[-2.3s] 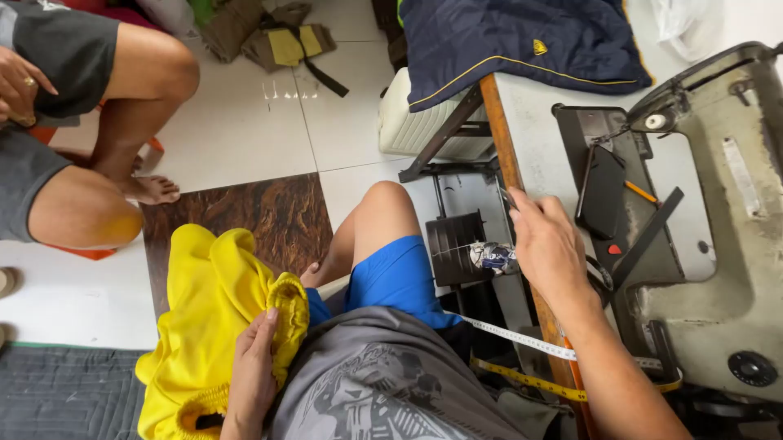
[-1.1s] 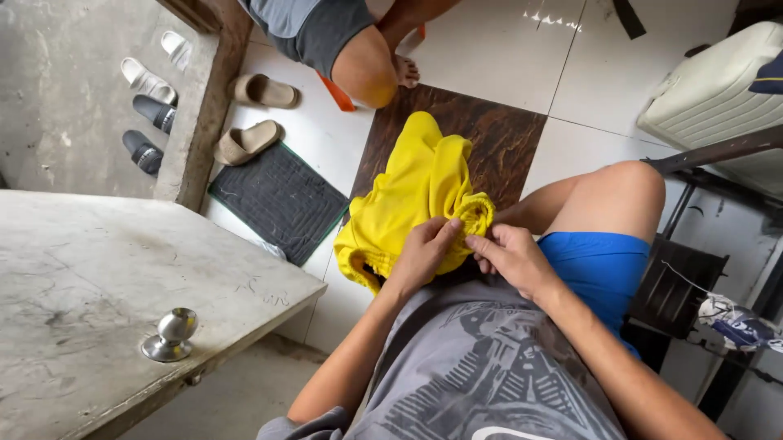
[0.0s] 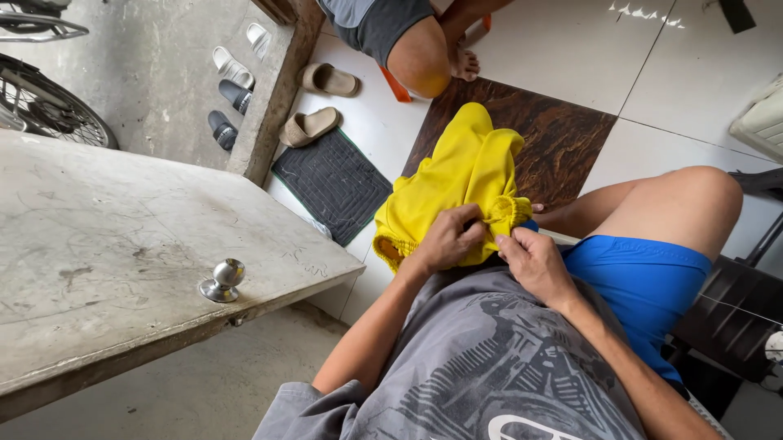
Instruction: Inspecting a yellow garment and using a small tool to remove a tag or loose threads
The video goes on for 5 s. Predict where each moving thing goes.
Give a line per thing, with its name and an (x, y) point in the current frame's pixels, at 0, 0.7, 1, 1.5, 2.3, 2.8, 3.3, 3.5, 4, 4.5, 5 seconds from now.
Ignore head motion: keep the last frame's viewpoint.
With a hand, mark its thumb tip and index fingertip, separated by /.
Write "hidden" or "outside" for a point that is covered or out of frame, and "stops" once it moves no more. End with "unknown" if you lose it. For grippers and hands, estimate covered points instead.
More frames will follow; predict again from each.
yellow shorts: (455, 183) (474, 195) (466, 192) (451, 189) (443, 183) stops
metal scissors: hidden outside outside outside (524, 257) (523, 254) (525, 250) (526, 247) (530, 240) (534, 238) (532, 246)
left hand: (484, 226)/(482, 227) (497, 240)/(487, 249) (491, 245)/(496, 253) (493, 239)/(492, 250) (498, 248)/(500, 249) (504, 254)/(501, 250) (506, 254)/(495, 254) (507, 251)/(495, 252) (512, 249)/(497, 254) (509, 245)/(500, 255) (509, 241)/(505, 241)
right hand: (498, 237)/(506, 259) outside outside (743, 309)/(743, 281) (521, 269)/(529, 275) (516, 264)/(525, 266) (515, 260)/(519, 266) (515, 257)/(519, 265) (520, 254)/(525, 258) (528, 245)/(534, 248) (522, 255)/(530, 254)

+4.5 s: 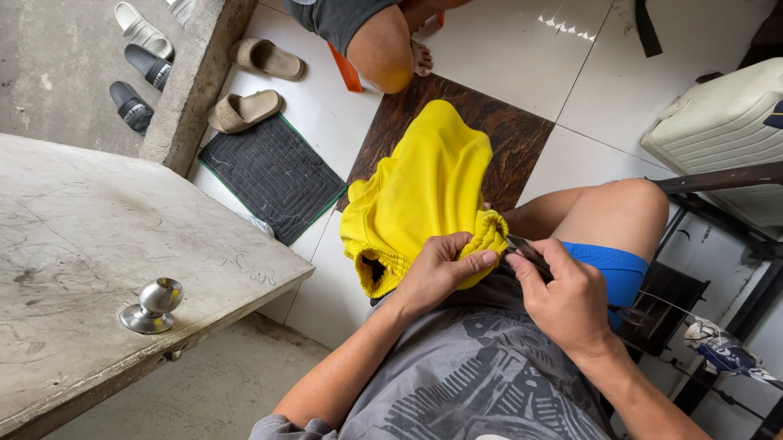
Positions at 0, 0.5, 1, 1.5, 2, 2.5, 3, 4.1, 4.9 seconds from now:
yellow shorts: (425, 193) (429, 194) (438, 194) (431, 194) (426, 191) (442, 200) (470, 217) (444, 190) (443, 187)
metal scissors: (529, 254) (529, 263) (628, 278) hidden hidden hidden hidden hidden hidden
left hand: (497, 258)/(485, 268) (497, 254)/(489, 253) (470, 235)/(457, 245) (478, 235)/(480, 248) (471, 222)/(478, 231) (474, 220)/(488, 226) (455, 232)/(457, 246) (469, 242)/(458, 246) (459, 229)/(455, 232)
right hand: (514, 257)/(519, 261) (510, 268)/(517, 267) (605, 285)/(609, 285) outside (489, 228)/(459, 235) (484, 195)/(472, 170) (532, 207)/(509, 200) (474, 244)/(485, 277) (472, 246)/(480, 274)

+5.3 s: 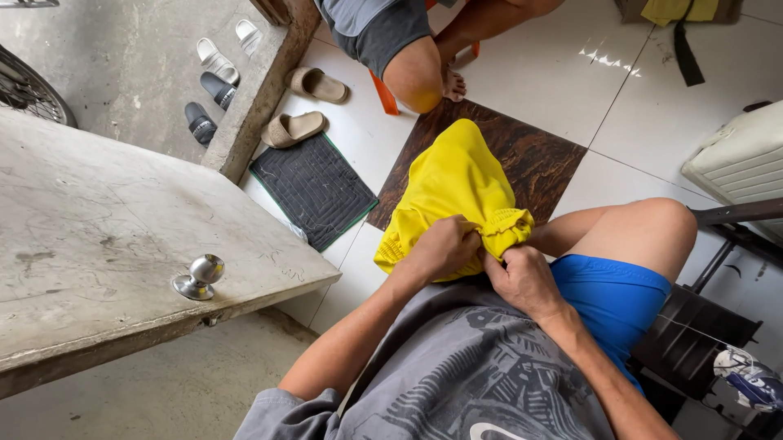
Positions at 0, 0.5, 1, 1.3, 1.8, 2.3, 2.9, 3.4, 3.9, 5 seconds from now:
yellow shorts: (455, 193) (455, 192) (459, 187) (456, 190) (452, 195) (455, 194) (476, 213) (468, 208) (446, 201) (449, 199)
metal scissors: hidden hidden hidden hidden hidden hidden outside outside hidden (531, 271)
left hand: (475, 238)/(468, 243) (480, 238)/(489, 218) (494, 214)/(486, 231) (494, 222)/(496, 214) (494, 208)/(485, 221) (484, 226)/(469, 233) (462, 209)/(464, 232) (480, 244)/(482, 249) (479, 243)/(492, 249) (496, 263)/(499, 260)
right hand: (486, 251)/(500, 269) (486, 248)/(501, 272) (486, 247)/(504, 275) (487, 253)/(506, 280) (478, 248)/(493, 276) (479, 241)/(487, 257) (495, 255)/(516, 275) outside (697, 327)/(682, 311) (511, 281)/(536, 290)

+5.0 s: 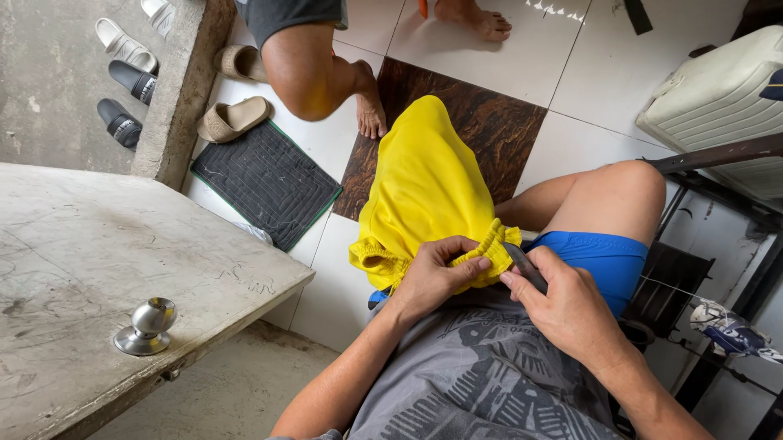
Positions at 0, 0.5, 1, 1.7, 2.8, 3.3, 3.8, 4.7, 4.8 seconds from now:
yellow shorts: (428, 196) (430, 197) (435, 203) (436, 205) (442, 190) (449, 196) (469, 173) (561, 117) (571, 144)
metal scissors: (526, 266) (535, 263) (548, 263) (571, 319) hidden hidden hidden outside outside
left hand: (488, 261)/(489, 255) (499, 261)/(497, 254) (502, 259)/(502, 257) (501, 266)/(505, 249) (495, 201)/(498, 197) (530, 199)/(520, 182) (592, 147)/(580, 152) outside/(755, 88) outside
right hand: (506, 277)/(532, 283) (515, 268)/(523, 275) (528, 263)/(537, 264) (528, 266)/(536, 276) (515, 246)/(491, 242) (518, 208)/(510, 222) (591, 165)/(575, 192) (768, 121)/(730, 150) outside

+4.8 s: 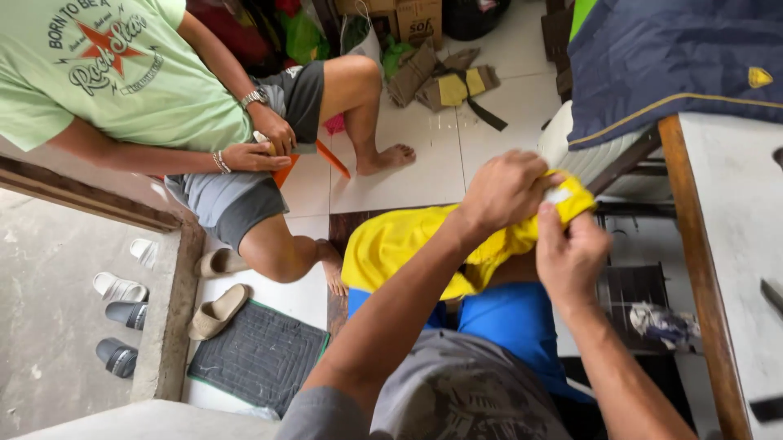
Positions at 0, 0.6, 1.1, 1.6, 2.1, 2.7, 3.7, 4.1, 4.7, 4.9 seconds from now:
yellow shorts: (428, 247) (520, 244) (505, 245) (456, 249) (511, 268) (524, 264) stops
left hand: (561, 173)/(540, 176) (492, 283)/(489, 286) (494, 276)/(504, 268) (462, 208)/(478, 188) (473, 258)/(472, 251) (496, 285)/(491, 279) (514, 289)/(502, 280) (509, 286)/(507, 274) (504, 258)/(498, 270) (516, 279)/(507, 276)
right hand: (552, 195)/(551, 211) (499, 283)/(504, 308) (516, 290)/(508, 302) (471, 231)/(471, 206) (619, 211)/(617, 216) (501, 294)/(497, 303) (507, 294)/(506, 313) (502, 298)/(506, 316) (493, 306)/(494, 327) (501, 303)/(501, 326)

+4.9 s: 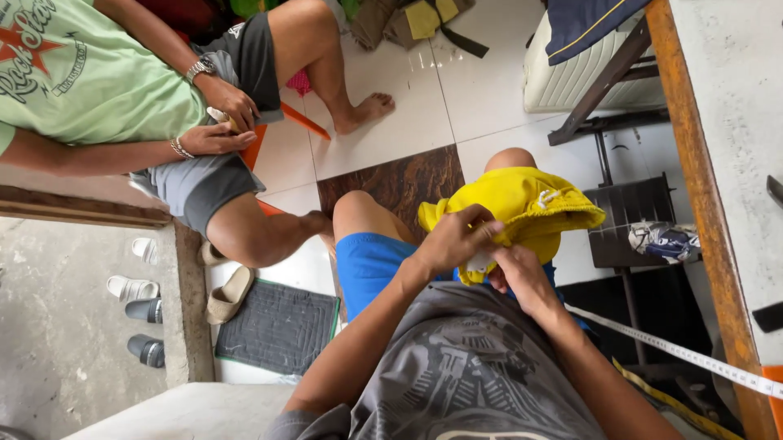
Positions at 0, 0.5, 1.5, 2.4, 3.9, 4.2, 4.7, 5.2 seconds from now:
yellow shorts: (511, 214) (514, 218) (518, 213) (488, 216) (451, 286) (435, 260) (453, 273) (448, 261)
left hand: (499, 227)/(492, 224) (500, 220)/(482, 227) (499, 181)/(495, 181) (476, 245)/(462, 237) (437, 258)/(436, 255) (440, 252)/(450, 268) (430, 227)/(432, 234) (448, 230)/(444, 259)
right hand: (489, 253)/(492, 277) (484, 245)/(485, 270) (482, 193)/(489, 216) (455, 239)/(480, 264) (484, 271)/(432, 238) (466, 281)/(464, 267) (479, 229)/(446, 209) (458, 263)/(444, 255)

